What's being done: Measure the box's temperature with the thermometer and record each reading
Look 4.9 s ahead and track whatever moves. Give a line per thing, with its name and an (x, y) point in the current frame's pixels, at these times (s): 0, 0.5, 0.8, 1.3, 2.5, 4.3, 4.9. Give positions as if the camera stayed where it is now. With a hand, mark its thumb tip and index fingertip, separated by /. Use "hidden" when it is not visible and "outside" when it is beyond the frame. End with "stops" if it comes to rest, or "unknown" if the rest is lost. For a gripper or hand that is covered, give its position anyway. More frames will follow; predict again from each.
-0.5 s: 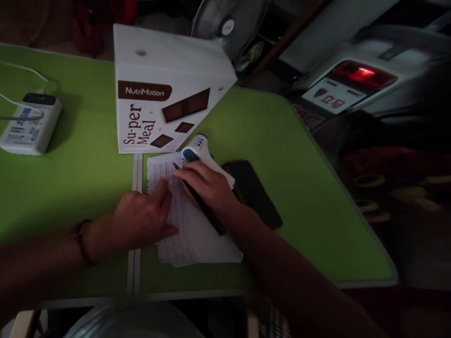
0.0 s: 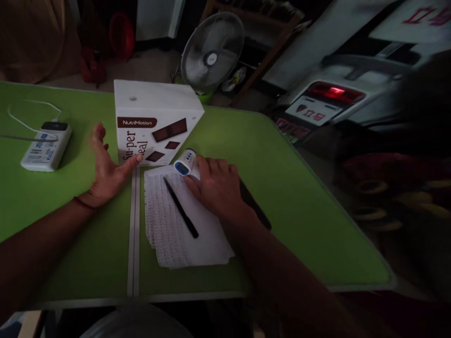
white NutriMotion Super Meal box: (155, 124) (152, 123) (163, 139) (163, 137) (166, 134) (149, 120) (149, 120)
white and blue infrared thermometer: (192, 165) (223, 146) (215, 162) (188, 161) (188, 164) (193, 163) (197, 165)
black pen: (181, 207) (181, 207) (181, 207) (181, 207) (181, 207) (181, 207) (208, 196)
left hand: (143, 157)/(109, 125) (139, 155)/(124, 136) (143, 161)/(135, 150) (144, 161)/(138, 151) (146, 162)/(139, 154) (131, 149)/(103, 125) (172, 240)/(169, 213)
right hand: (185, 177)/(196, 159) (203, 168)/(215, 148) (187, 183)/(182, 178) (169, 174)/(169, 175) (168, 175)/(166, 184) (175, 186)/(179, 181) (182, 177)/(182, 174)

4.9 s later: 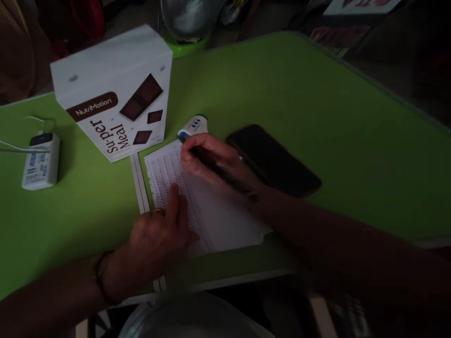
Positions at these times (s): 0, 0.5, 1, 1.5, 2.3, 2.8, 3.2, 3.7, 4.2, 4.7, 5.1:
black pen: (220, 172) (229, 154) (220, 161) stops
left hand: (192, 227)/(181, 199) (192, 241)/(179, 197) stops
right hand: (182, 159)/(182, 155) (183, 167)/(183, 166) (181, 167)/(184, 173) (181, 169)/(183, 171) (183, 169)/(185, 171) (185, 167)/(187, 171) (185, 166)/(188, 171) (185, 170)/(186, 173) stops

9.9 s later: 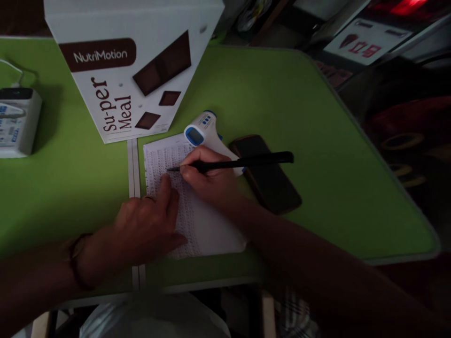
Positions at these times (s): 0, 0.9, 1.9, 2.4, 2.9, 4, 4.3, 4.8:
white NutriMotion Super Meal box: (132, 65) (132, 65) (132, 65) (132, 65) (135, 60) (175, 91) (172, 94) (170, 94)
white and blue infrared thermometer: (206, 133) (206, 133) (206, 133) (206, 133) (232, 106) (218, 137) (210, 140) (206, 141)
black pen: (230, 163) (234, 164) (239, 163) (192, 191) stops
left hand: (180, 238)/(170, 192) (179, 237)/(170, 193) (178, 238)/(170, 195) (131, 124)/(79, 69) (120, 120)/(103, 92) (146, 144)/(133, 120) (151, 144)/(140, 121) (149, 143)/(140, 121)
right hand: (185, 168)/(188, 174) (185, 169)/(189, 174) (188, 166)/(191, 172) (194, 156)/(183, 145) (210, 141)/(225, 124) (195, 161)/(182, 168) (185, 162)/(178, 164) (179, 165)/(171, 160)

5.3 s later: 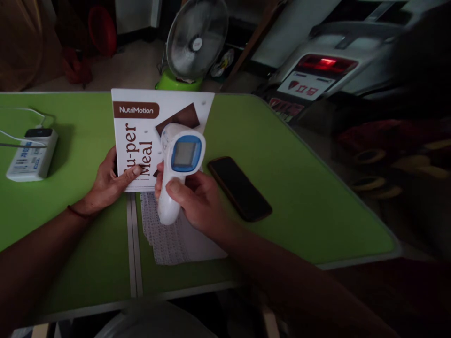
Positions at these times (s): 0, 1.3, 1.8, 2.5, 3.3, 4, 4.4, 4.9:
white NutriMotion Super Meal box: (156, 136) (147, 126) (136, 122) (147, 117) stops
black pen: (179, 203) (179, 203) (179, 203) (197, 194) (215, 179) (207, 182) (202, 184) (201, 185)
left hand: (144, 167)/(138, 152) (136, 162)/(129, 145) (129, 154)/(117, 135) (154, 190)/(153, 184) (168, 226)/(165, 205) (171, 234)/(164, 207) stops
right hand: (160, 182)/(158, 177) (170, 185)/(166, 179) (178, 175)/(191, 176) (186, 174)/(177, 164) (177, 180)/(178, 183) (171, 182)/(172, 184) (168, 184)/(170, 188) (167, 185)/(169, 188)

